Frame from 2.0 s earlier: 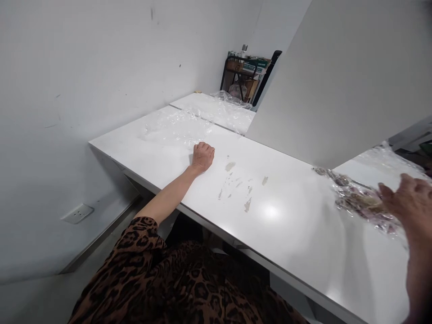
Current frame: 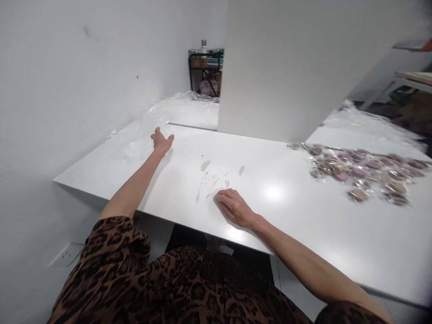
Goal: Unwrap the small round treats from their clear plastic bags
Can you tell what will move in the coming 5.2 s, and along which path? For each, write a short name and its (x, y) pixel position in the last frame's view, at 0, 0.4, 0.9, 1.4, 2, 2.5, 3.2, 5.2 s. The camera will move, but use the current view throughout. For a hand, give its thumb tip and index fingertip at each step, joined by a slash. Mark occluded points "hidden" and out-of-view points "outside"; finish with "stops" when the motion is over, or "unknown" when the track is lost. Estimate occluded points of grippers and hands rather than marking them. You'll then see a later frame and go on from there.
clear plastic bag: hidden (212, 132) (212, 132) (213, 132) (214, 170) (218, 193) (241, 188) (240, 190)
left hand: (174, 136)/(163, 126) (197, 162)/(194, 153) (210, 140)/(208, 128) (211, 120)/(209, 126) (201, 135)/(210, 147) (174, 181)/(171, 177) (226, 191)/(227, 190) (225, 179)/(221, 170)
right hand: (221, 202)/(215, 201) (287, 177)/(284, 175) (249, 193)/(242, 186) (257, 187)/(252, 183) (232, 184)/(230, 170) (263, 186)/(265, 182) (275, 182)/(280, 180) (258, 185)/(263, 185)

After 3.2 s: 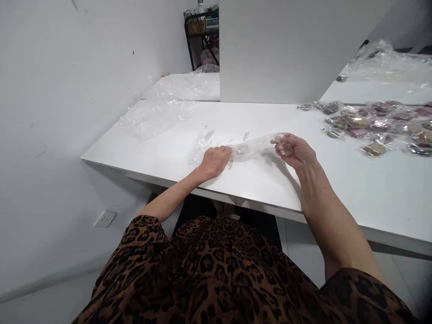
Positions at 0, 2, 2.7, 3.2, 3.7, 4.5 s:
clear plastic bag: (242, 149) (241, 152) (242, 168) (246, 174) (245, 168) (250, 169)
left hand: (227, 155)/(228, 155) (226, 145)/(222, 136) (240, 165)/(244, 162) (256, 166)/(246, 160) (216, 163)/(215, 162) (209, 170)/(207, 174)
right hand: (277, 140)/(281, 138) (259, 146)/(264, 147) (257, 163)/(259, 154) (260, 160)/(264, 153) (268, 147)/(271, 149) (271, 152)/(274, 155)

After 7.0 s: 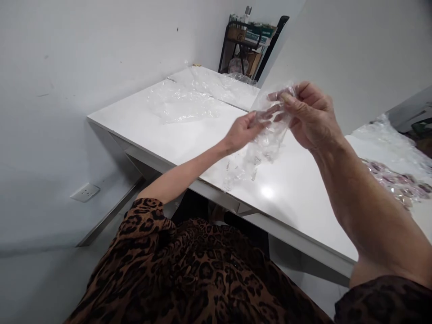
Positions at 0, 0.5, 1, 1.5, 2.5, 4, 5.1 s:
clear plastic bag: (263, 140) (189, 56) (177, 94) (177, 94) (177, 94) hidden hidden
clear plastic bag: hidden hidden hidden (250, 111) (250, 111) (284, 151) (277, 148)
grayish round wrapped treat: (255, 159) (255, 159) (263, 155) (265, 154) hidden hidden hidden
left hand: (269, 118)/(271, 113) (172, 37)/(153, 21) (258, 163)/(266, 149) (262, 152)/(265, 142) (258, 140)/(258, 137) (286, 155)/(274, 156) (267, 141)/(276, 150)
right hand: (286, 96)/(289, 95) (267, 156)/(267, 149) (274, 161)/(269, 154) (273, 150)/(269, 144) (365, 159)/(392, 162) (298, 147)/(294, 153) (289, 155)/(284, 157)

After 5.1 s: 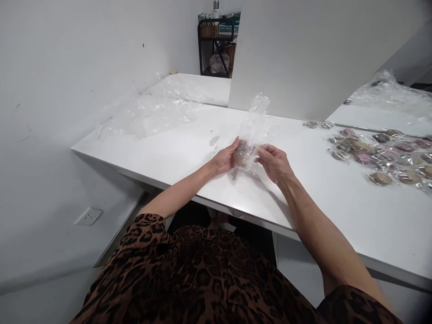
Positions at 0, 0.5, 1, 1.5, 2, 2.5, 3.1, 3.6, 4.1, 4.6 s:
clear plastic bag: (250, 142) (247, 150) (236, 164) (243, 165) (236, 158) (235, 161) (247, 177) (262, 177) (243, 181) (245, 184)
dark round wrapped treat: hidden hidden (235, 142) (237, 144) (236, 144) (231, 141) (253, 148) (252, 155) (250, 155) hidden
tan round wrapped treat: hidden hidden hidden (241, 158) (240, 155) (238, 151) (250, 160) (262, 168) (256, 169) (250, 164)
right hand: (257, 149)/(258, 151) (259, 158)/(258, 155) (240, 155)/(248, 146) (250, 139)/(257, 148) (230, 159)/(228, 151) (236, 173)/(237, 177) (238, 158)/(252, 137) (261, 152)/(266, 155) (263, 156)/(267, 162) (247, 158)/(249, 154)

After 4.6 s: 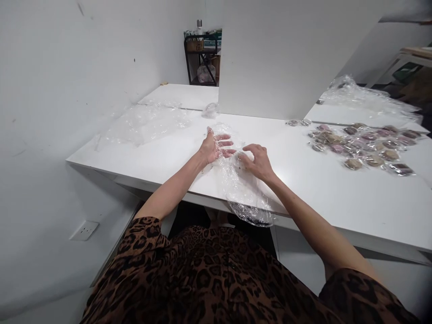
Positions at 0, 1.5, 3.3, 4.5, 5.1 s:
clear plastic bag: (240, 180) (231, 174) (175, 117) (155, 115) (155, 115)
clear plastic bag: (211, 111) (211, 111) (211, 111) (234, 120) (246, 149)
left hand: (209, 126)/(230, 137) (200, 118)/(213, 134) (173, 107)/(169, 111) unknown
right hand: (239, 156)/(241, 152) (251, 150)/(249, 147) (262, 143)/(260, 142) (254, 128)/(261, 130) (271, 134)/(275, 127)

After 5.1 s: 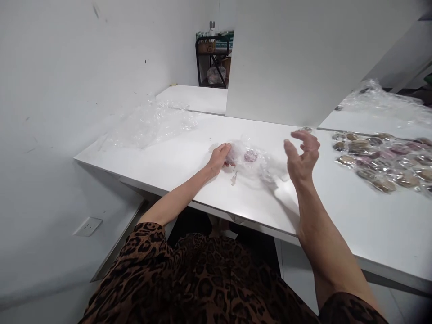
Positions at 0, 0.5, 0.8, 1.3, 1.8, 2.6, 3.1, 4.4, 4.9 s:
clear plastic bag: (252, 162) (248, 164) (245, 162) (244, 164) (251, 166) (224, 161) (221, 149) (208, 148) (193, 150)
purple round wrapped treat: (250, 157) (245, 151) (242, 147) (240, 146) (253, 154) (240, 158) (232, 160) (256, 171) (265, 163)
purple round wrapped treat: hidden hidden hidden (247, 158) (248, 164) (234, 167) (226, 169) stops
left hand: (234, 142)/(232, 151) (243, 152)/(237, 145) (215, 135)/(216, 142) (246, 148)/(236, 157) (251, 151)/(253, 136) (224, 127)/(220, 131) (228, 112)/(226, 122) (179, 112)/(181, 121) (154, 124)/(148, 130)
right hand: (282, 142)/(287, 135) (252, 155)/(258, 155) (255, 152)/(260, 153) (248, 155)/(254, 155) (255, 155)/(250, 156) (232, 173)/(227, 163) (242, 158)/(239, 157) (261, 175)/(256, 169) (270, 164)/(266, 157)

